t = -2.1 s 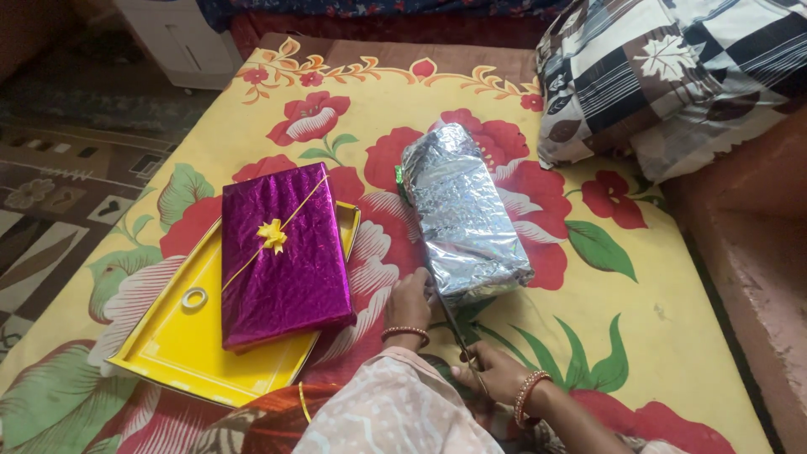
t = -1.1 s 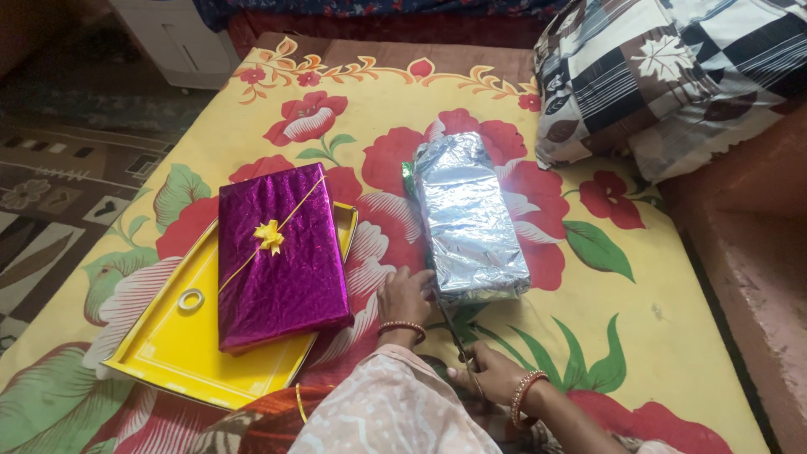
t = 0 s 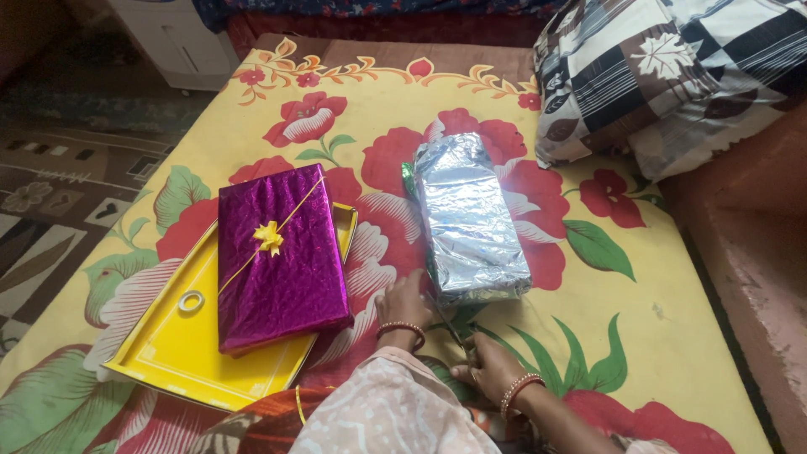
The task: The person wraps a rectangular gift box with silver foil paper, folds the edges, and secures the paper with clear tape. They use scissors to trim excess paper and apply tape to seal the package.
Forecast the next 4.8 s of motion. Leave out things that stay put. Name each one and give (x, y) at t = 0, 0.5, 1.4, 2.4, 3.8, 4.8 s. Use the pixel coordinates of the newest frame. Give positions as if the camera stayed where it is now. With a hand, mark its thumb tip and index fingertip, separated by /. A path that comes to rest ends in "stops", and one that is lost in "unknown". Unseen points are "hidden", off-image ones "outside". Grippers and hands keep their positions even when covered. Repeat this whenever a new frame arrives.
silver foil-wrapped box: (468, 218) (469, 216) (470, 221) (508, 235) (507, 232) (513, 227)
brass-handled scissors: (459, 340) (473, 352) stops
clear tape roll: hidden hidden hidden (410, 305) (453, 270) (507, 294)
left hand: (422, 300)/(421, 274) (429, 296)/(439, 288) (433, 287)/(434, 280) (476, 309)/(484, 298) (461, 280)/(439, 243) (509, 297)/(509, 285)
right hand: (454, 370)/(467, 347) (484, 322)/(473, 285) (493, 323)/(481, 288) (535, 309)/(522, 288) (525, 293)/(509, 272) (517, 308)/(505, 294)

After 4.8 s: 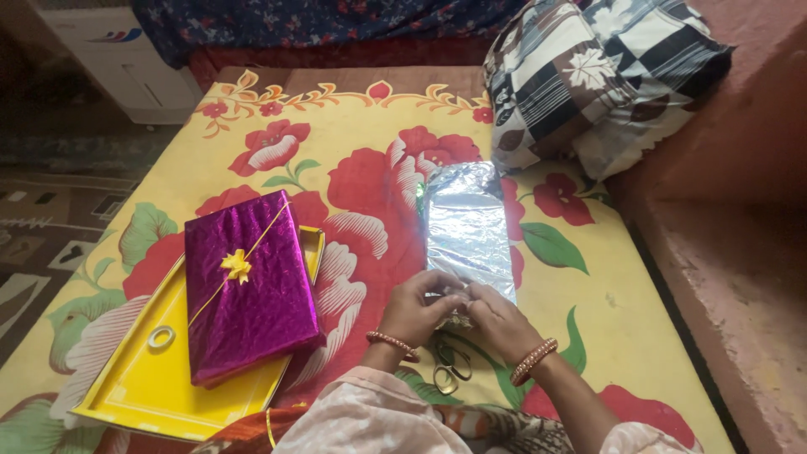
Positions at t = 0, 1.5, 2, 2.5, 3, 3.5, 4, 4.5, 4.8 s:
clear tape roll: (456, 295) (509, 268) (480, 270) (469, 264) (468, 272) (468, 258) (471, 259) (471, 260) (511, 242)
left hand: (460, 298)/(460, 287) (487, 273)/(487, 265) (470, 274)/(472, 266) (457, 259)/(462, 256) (466, 273)/(464, 266) (463, 261)/(461, 250) (465, 257)/(463, 250) (464, 262)/(464, 251) (427, 266)/(423, 262)
right hand: (471, 308)/(461, 296) (501, 291)/(496, 283) (487, 288)/(470, 274) (490, 276)/(474, 282) (492, 278)/(471, 287) (493, 271)/(470, 277) (497, 278)/(481, 288) (493, 273)/(474, 283) (514, 261)/(509, 264)

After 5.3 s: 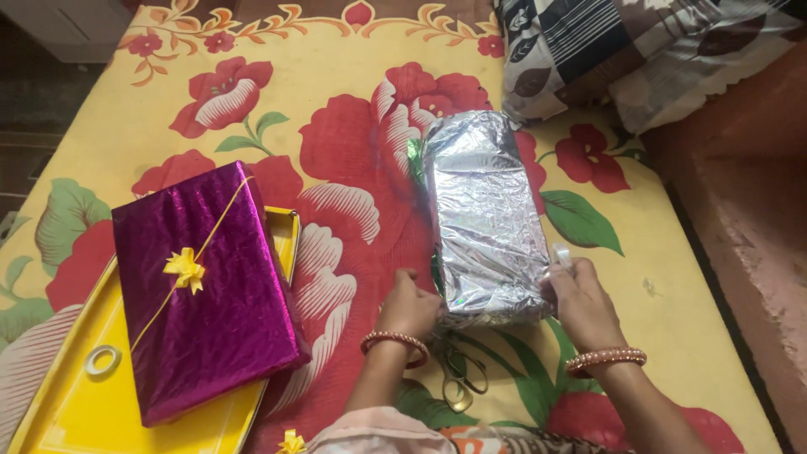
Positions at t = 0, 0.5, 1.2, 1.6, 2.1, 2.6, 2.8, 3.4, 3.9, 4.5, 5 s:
silver foil-wrapped box: (485, 217) (483, 214) (517, 224) (570, 273) (544, 278) (545, 290) (551, 297) (556, 313) (553, 320) (547, 328) (547, 328)
clear tape roll: (562, 257) (582, 260) (710, 181) (802, 185) (685, 210) (703, 202) (675, 214) (657, 236) (682, 215) (629, 259) (627, 308)
left hand: (431, 302)/(414, 279) (457, 316)/(438, 280) (464, 265)/(420, 218) (541, 286)/(483, 271) (600, 308)/(623, 245) (669, 369)/(631, 257) (685, 364)/(640, 270) (631, 274)/(591, 276) (597, 243)/(572, 236) (527, 268)/(547, 251) (653, 368)/(627, 287)
right hand: (555, 267)/(552, 276) (578, 264)/(577, 272) (697, 221)/(686, 181) (748, 234)/(759, 195) (646, 251)/(669, 214) (672, 238)/(677, 210) (648, 251)/(662, 218) (621, 297)/(645, 230) (672, 264)/(674, 231) (637, 279)/(601, 261) (633, 307)/(591, 297)

